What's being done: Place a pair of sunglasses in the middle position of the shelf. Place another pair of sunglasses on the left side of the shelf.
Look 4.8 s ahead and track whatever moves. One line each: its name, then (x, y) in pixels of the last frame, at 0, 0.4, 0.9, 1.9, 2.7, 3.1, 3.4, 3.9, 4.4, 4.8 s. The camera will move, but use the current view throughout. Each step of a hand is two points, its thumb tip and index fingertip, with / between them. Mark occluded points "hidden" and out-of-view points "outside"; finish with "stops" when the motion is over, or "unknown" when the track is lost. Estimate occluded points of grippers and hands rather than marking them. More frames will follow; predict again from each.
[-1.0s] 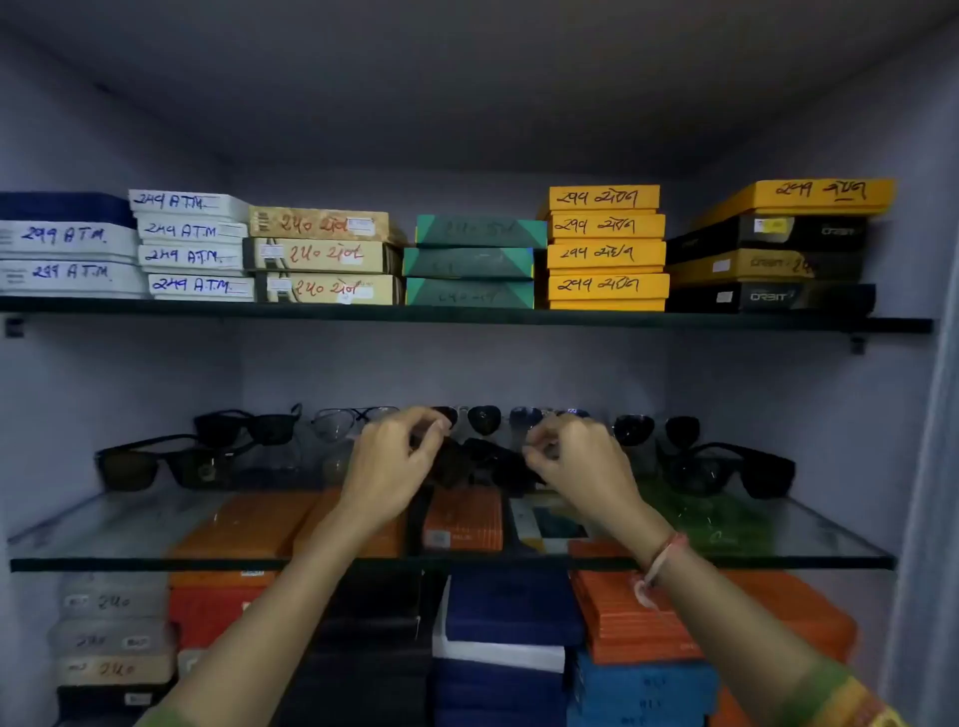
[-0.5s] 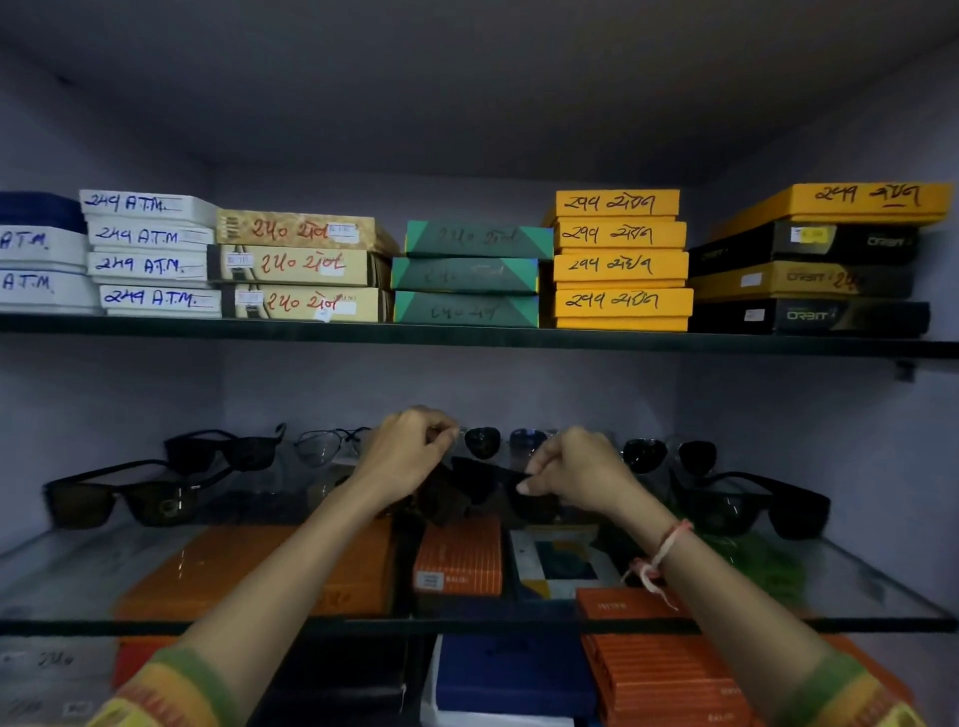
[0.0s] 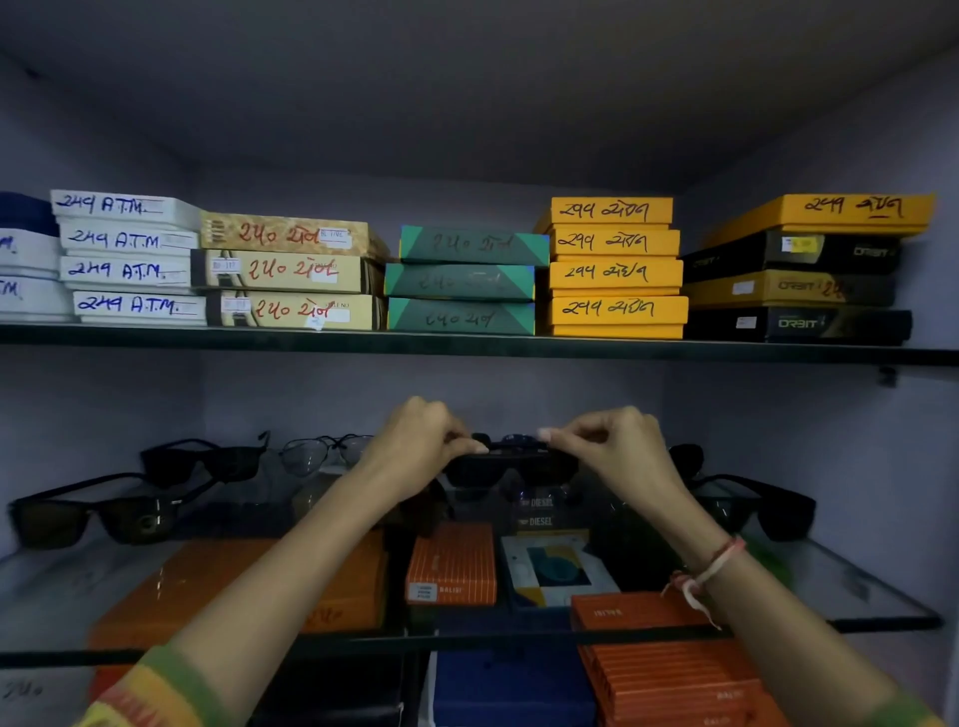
black sunglasses: (511, 466) (542, 474) (588, 509) (563, 508) stops
olive-brown tinted sunglasses: (418, 507) (418, 507) (418, 507) (399, 500) (399, 499) (423, 488) (439, 487) (451, 509) stops
dark-framed sunglasses with brown lenses: hidden hidden (350, 507) (350, 507) (350, 507) (350, 507) (350, 507) (350, 507) (348, 503) (335, 478)
left hand: (486, 443)/(472, 438) (487, 428)/(464, 440) (524, 476)/(511, 487) (395, 456)/(391, 456) (364, 441)/(365, 443) (381, 472)/(374, 466) (375, 461)/(351, 465) (379, 487)/(364, 485) (354, 478)/(318, 472) (283, 462)/(279, 457)
right hand: (537, 434)/(547, 445) (596, 432)/(606, 433) (634, 479)/(666, 474) (412, 473)/(456, 493) (448, 475)/(453, 476) (446, 455)/(452, 453) (482, 447)/(496, 454) (496, 475)/(511, 472) (476, 470)/(507, 459) (396, 443)/(394, 440)

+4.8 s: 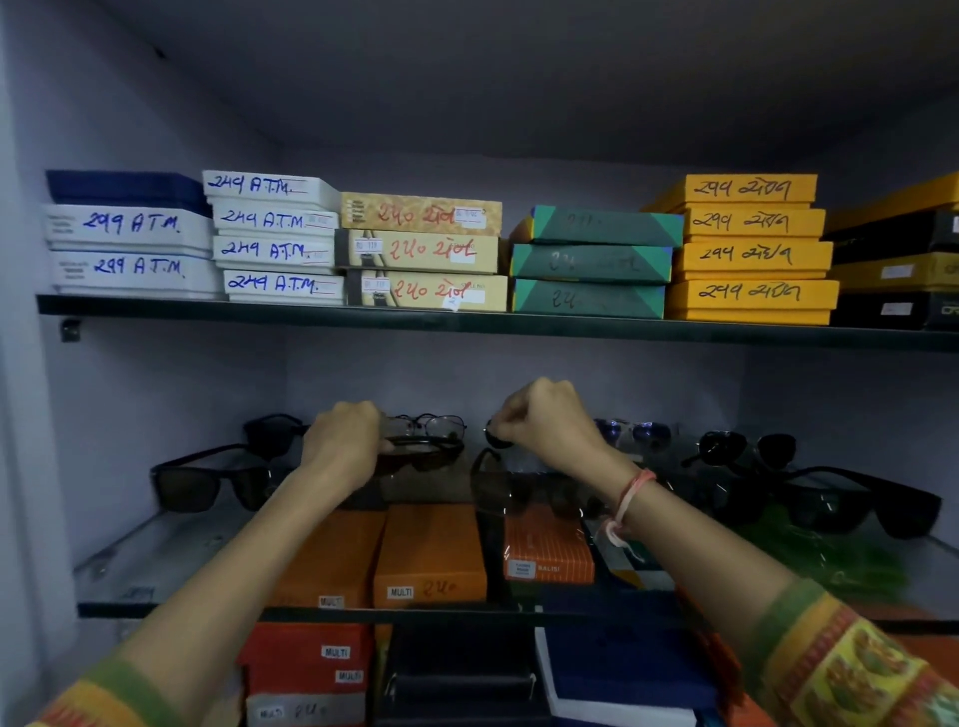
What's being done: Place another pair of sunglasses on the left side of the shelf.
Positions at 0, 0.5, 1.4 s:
dark-framed sunglasses with brown lenses: (411, 456) (416, 461) (409, 485)
left hand: (389, 439)/(381, 434) (373, 431)/(349, 432) (359, 460)/(322, 443)
right hand: (500, 424)/(495, 421) (443, 426)/(467, 433) (434, 451)/(460, 458)

